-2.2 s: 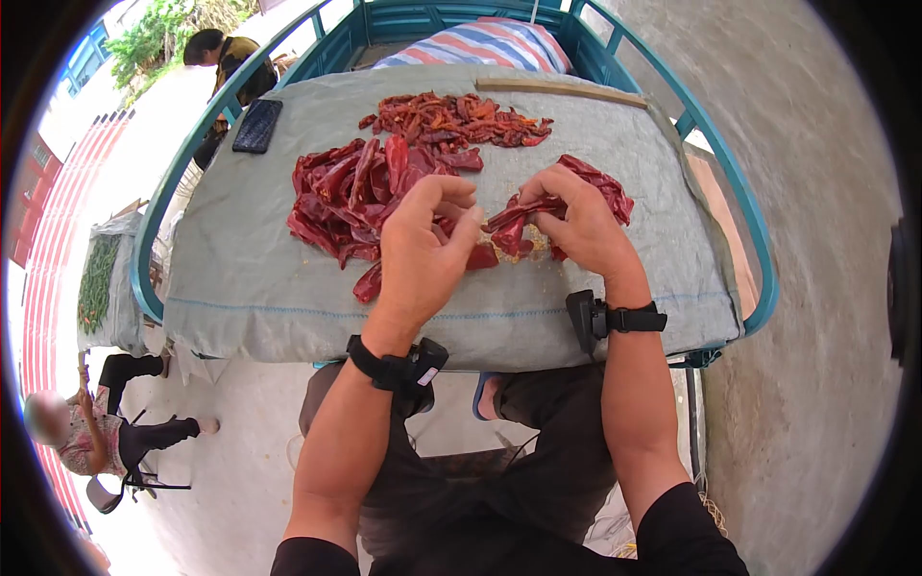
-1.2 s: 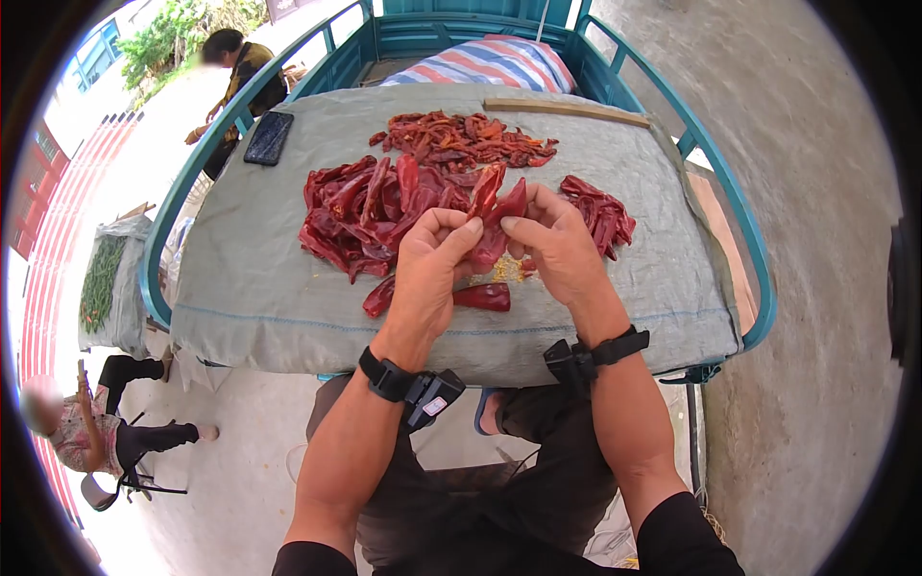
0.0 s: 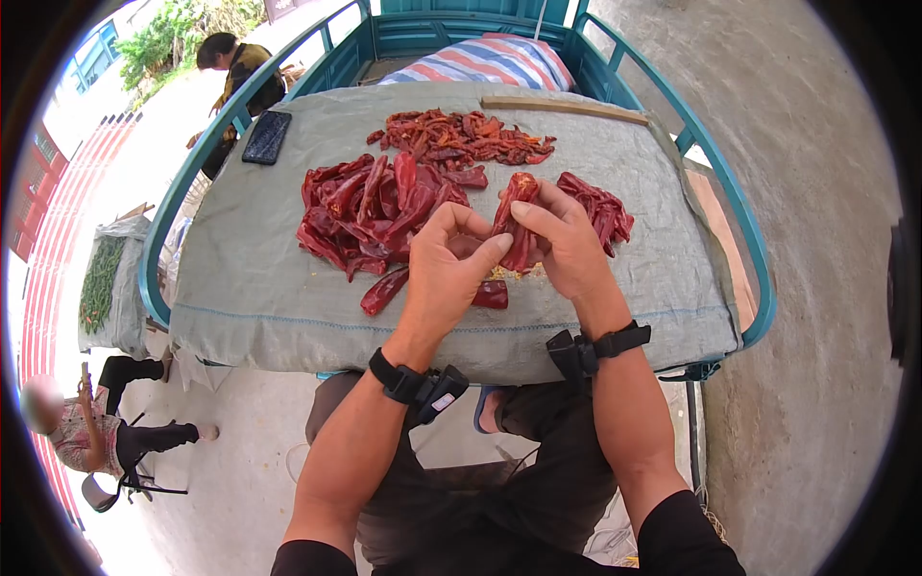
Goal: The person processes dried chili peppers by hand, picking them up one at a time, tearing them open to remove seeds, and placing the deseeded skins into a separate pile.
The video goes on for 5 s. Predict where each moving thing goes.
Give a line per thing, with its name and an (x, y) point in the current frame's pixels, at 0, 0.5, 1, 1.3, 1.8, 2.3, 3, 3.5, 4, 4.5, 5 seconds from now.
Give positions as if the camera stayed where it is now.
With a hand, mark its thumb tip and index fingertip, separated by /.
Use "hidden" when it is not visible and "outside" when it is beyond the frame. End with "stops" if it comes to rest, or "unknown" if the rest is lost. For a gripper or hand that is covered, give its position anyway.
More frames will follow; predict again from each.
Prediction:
bunch of dried red chilies: (517, 216) (556, 199) (592, 206) hidden hidden hidden hidden hidden hidden hidden hidden
bunch of dried red chilies: hidden hidden (461, 254) (461, 254) (450, 260) (482, 239) (479, 199) (486, 209) (501, 208) (505, 208) (595, 179)
left hand: (503, 237)/(485, 231) (485, 222)/(483, 220) (439, 207)/(435, 200) (408, 194)/(403, 188) (402, 195)/(398, 189) (489, 239)/(477, 218) (474, 222)/(456, 218) (477, 226)/(457, 207) (480, 224)/(467, 217) (487, 225)/(481, 223) (493, 259)/(491, 234)
right hand: (516, 205)/(508, 194) (571, 192)/(567, 178) (615, 197)/(634, 177) (524, 237)/(523, 209) (473, 269)/(460, 247) (510, 240)/(493, 223) (491, 219)/(489, 204) (502, 210)/(499, 198) (512, 208)/(514, 203) (494, 217)/(502, 205) (582, 186)/(602, 180)

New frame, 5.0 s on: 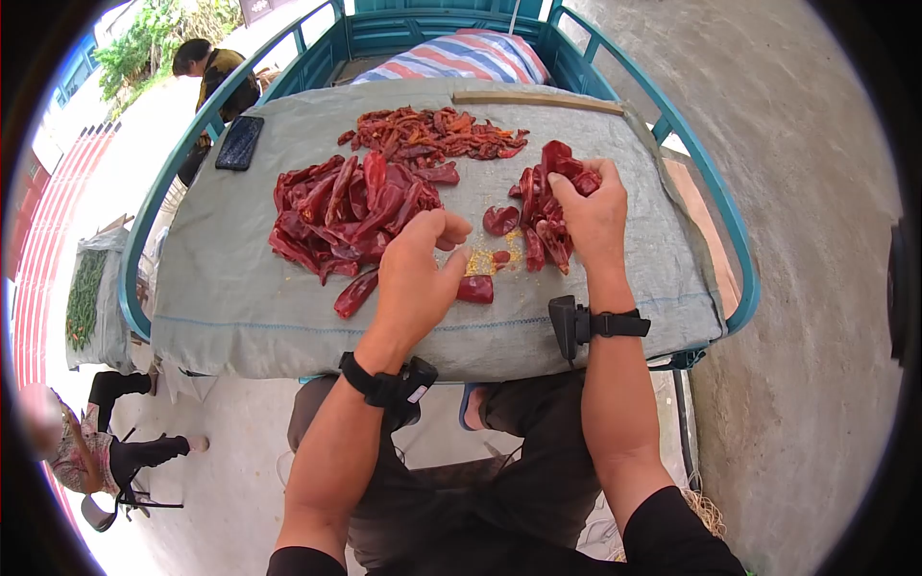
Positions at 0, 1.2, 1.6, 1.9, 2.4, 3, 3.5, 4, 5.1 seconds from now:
bunch of dried red chilies: (566, 170) (572, 189) hidden hidden hidden hidden hidden hidden hidden
tapered dark red chili: (473, 289) (474, 241) (472, 220) (469, 218) (620, 187) (600, 221) stops
slender dark red chili: (356, 294) (356, 294) (356, 294) (356, 294) (356, 294) (356, 294) (348, 295) (443, 278) (453, 249)
left hand: (464, 256)/(461, 230) (475, 259)/(464, 223) (474, 248)/(461, 203) (474, 243)/(449, 200) (431, 216)/(417, 198) (313, 192)/(304, 186) (291, 196)/(288, 192) (316, 198)/(313, 193) (364, 198)/(361, 195)
right hand: (554, 177)/(575, 171) (561, 173)/(589, 171) (505, 199)/(514, 180) (469, 250)/(468, 207) (610, 171)/(631, 174) (602, 175)/(606, 176) (372, 316)/(355, 302) (449, 284)/(450, 266) (456, 259)/(462, 244)

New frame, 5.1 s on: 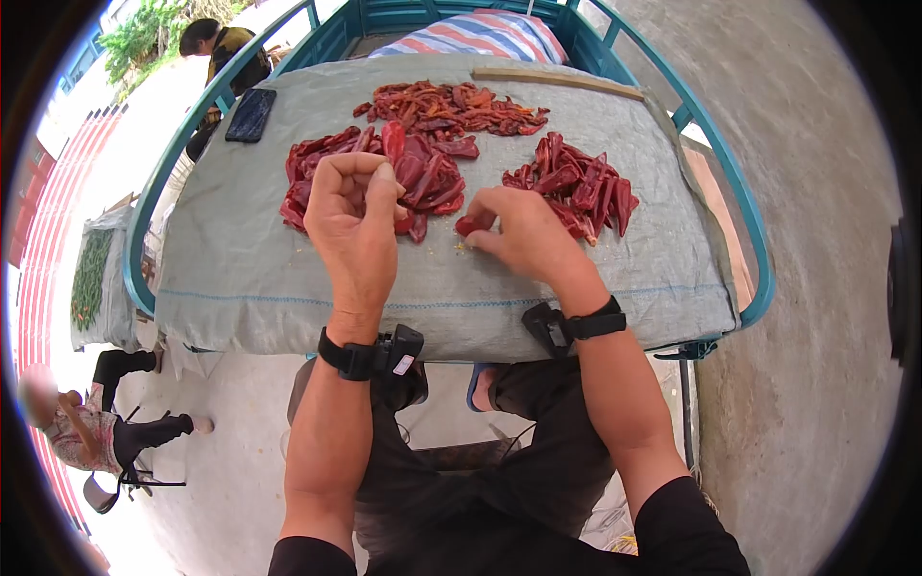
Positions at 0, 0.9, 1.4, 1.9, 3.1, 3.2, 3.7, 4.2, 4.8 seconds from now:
slender dark red chili: (474, 223) (517, 207) (448, 256) (498, 200) (556, 185) stops
bunch of dried red chilies: hidden hidden hidden hidden hidden hidden (440, 188) (466, 185) (471, 175)
left hand: (385, 166)/(381, 163) (396, 168)/(393, 165) (399, 169)/(393, 169) (392, 170)/(386, 169) (354, 175)/(362, 157) (351, 176)/(358, 158) (390, 172)/(389, 154) (438, 182)/(430, 178) (456, 196)/(446, 170)
right hand: (475, 234)/(482, 219) (519, 221)/(526, 204) (453, 264)/(460, 240) (493, 211)/(508, 195) (433, 207)/(403, 167) (426, 207)/(395, 175) (471, 198)/(447, 165) (477, 207)/(468, 157) (485, 177)/(484, 151)

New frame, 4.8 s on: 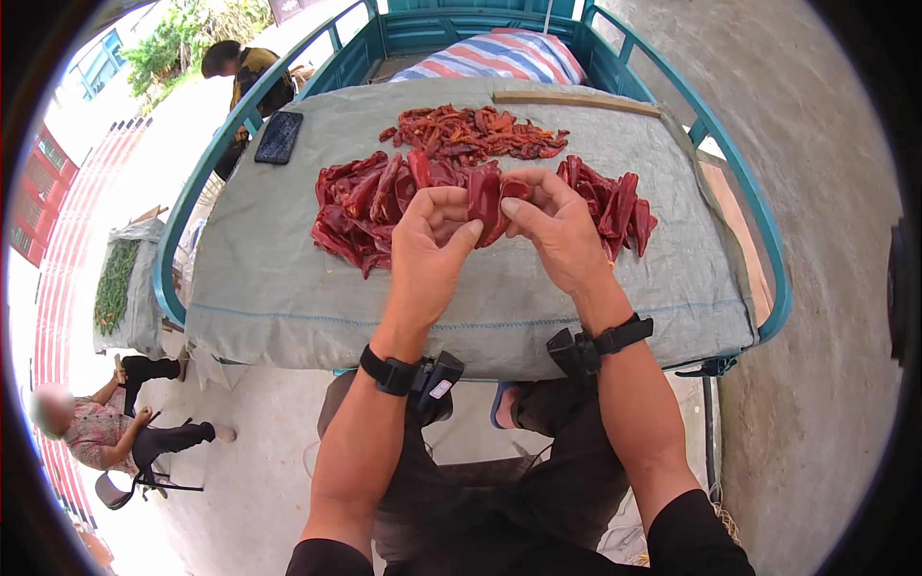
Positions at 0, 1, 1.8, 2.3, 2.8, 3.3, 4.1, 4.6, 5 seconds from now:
bunch of dried red chilies: (493, 202) (494, 198) (629, 171) (650, 169) (616, 181) hidden hidden hidden hidden
bunch of dried red chilies: hidden hidden hidden hidden hidden (467, 218) (501, 226) stops
left hand: (479, 222)/(469, 198) (478, 221)/(472, 216) (484, 224)/(481, 211) (477, 216)/(476, 208) (459, 216)/(460, 209) (437, 207)/(434, 199) (460, 225)/(457, 214) (503, 248)/(489, 211) (503, 245)/(483, 211)
right hand: (506, 204)/(505, 178) (491, 217)/(504, 201) (616, 175)/(637, 170) (633, 165)/(654, 165) (602, 167)/(621, 163) (480, 244)/(472, 213) (511, 241)/(504, 223) (513, 237)/(506, 220) (511, 230)/(507, 215)

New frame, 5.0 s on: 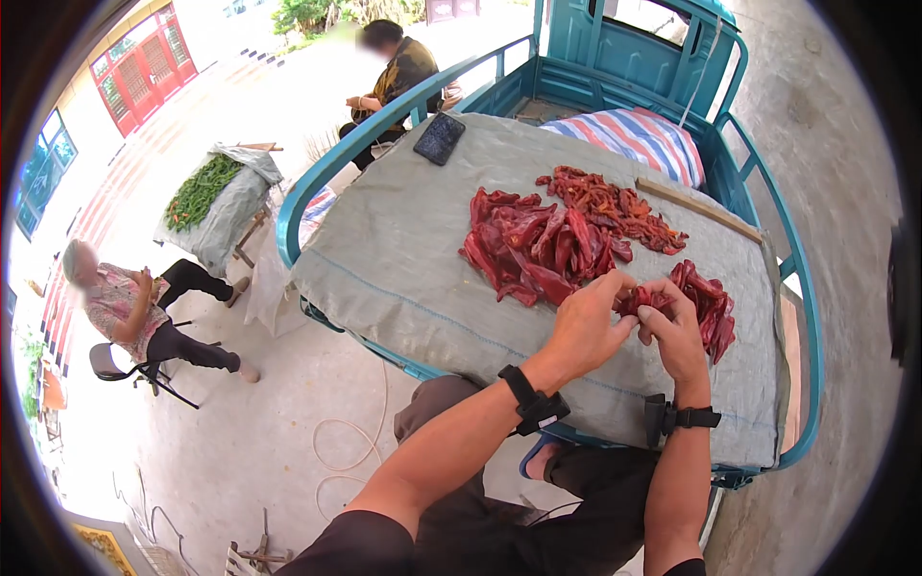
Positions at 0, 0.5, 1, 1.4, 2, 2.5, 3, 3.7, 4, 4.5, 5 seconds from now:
bunch of dried red chilies: (640, 301) (649, 295) (672, 287) (671, 288) (650, 274) (743, 296) (737, 335) hidden hidden hidden hidden
left hand: (631, 319)/(627, 286) (629, 306)/(625, 279) (630, 303)/(628, 276) (632, 298)/(624, 279) (633, 299)/(632, 286) (615, 282)/(616, 273) (572, 244)/(567, 234) (591, 267)/(590, 258) (600, 276)/(600, 267) stops
right hand: (642, 309)/(641, 296) (666, 295)/(665, 283) (689, 286)/(688, 278) (685, 288)/(682, 282) (641, 294)/(653, 290) (739, 293)/(747, 300) (661, 288)/(666, 269) (609, 290)/(614, 275) (617, 291)/(634, 289) (618, 295)/(637, 287) (615, 296)/(633, 278)

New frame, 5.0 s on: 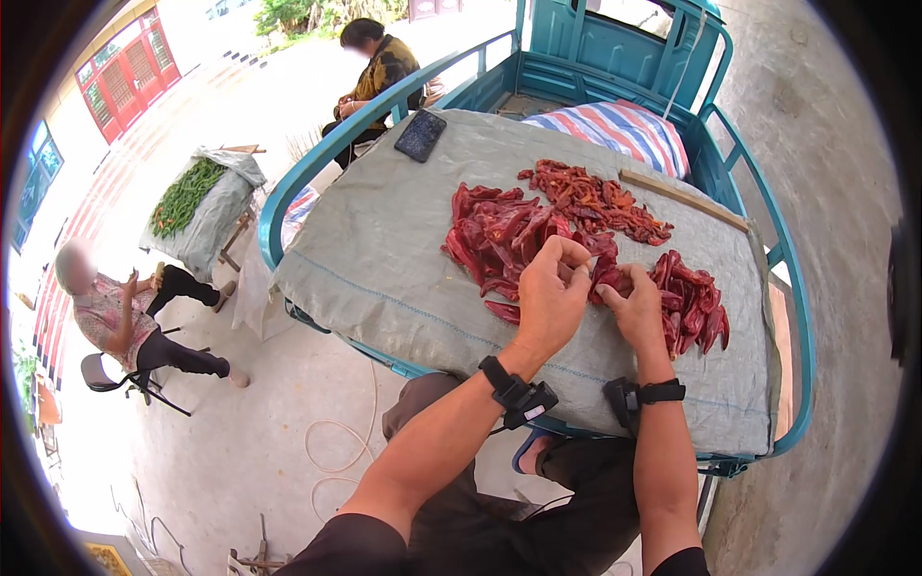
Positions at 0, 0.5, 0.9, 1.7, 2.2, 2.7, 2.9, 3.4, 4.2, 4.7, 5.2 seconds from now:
bunch of dried red chilies: (608, 278) (607, 279) (610, 282) (605, 283) (605, 283) (605, 284) (607, 286) (720, 268) (714, 290) hidden hidden
left hand: (583, 268)/(583, 259) (584, 269)/(584, 260) (585, 271)/(586, 262) (585, 271)/(584, 260) (586, 271)/(586, 260) (587, 272)/(587, 262) (589, 273)/(588, 263) (597, 279)/(595, 270) (583, 280)/(586, 264) (556, 272)/(565, 249) (564, 282)/(575, 257)
right hand: (601, 288)/(619, 270) (598, 289)/(611, 279) (602, 293)/(610, 287) (596, 301)/(604, 294) (597, 300)/(605, 296) (596, 300)/(604, 295) (595, 301)/(605, 293) (710, 273)/(719, 275) (715, 289)/(729, 281) (654, 275)/(663, 257) (581, 297)/(587, 251)

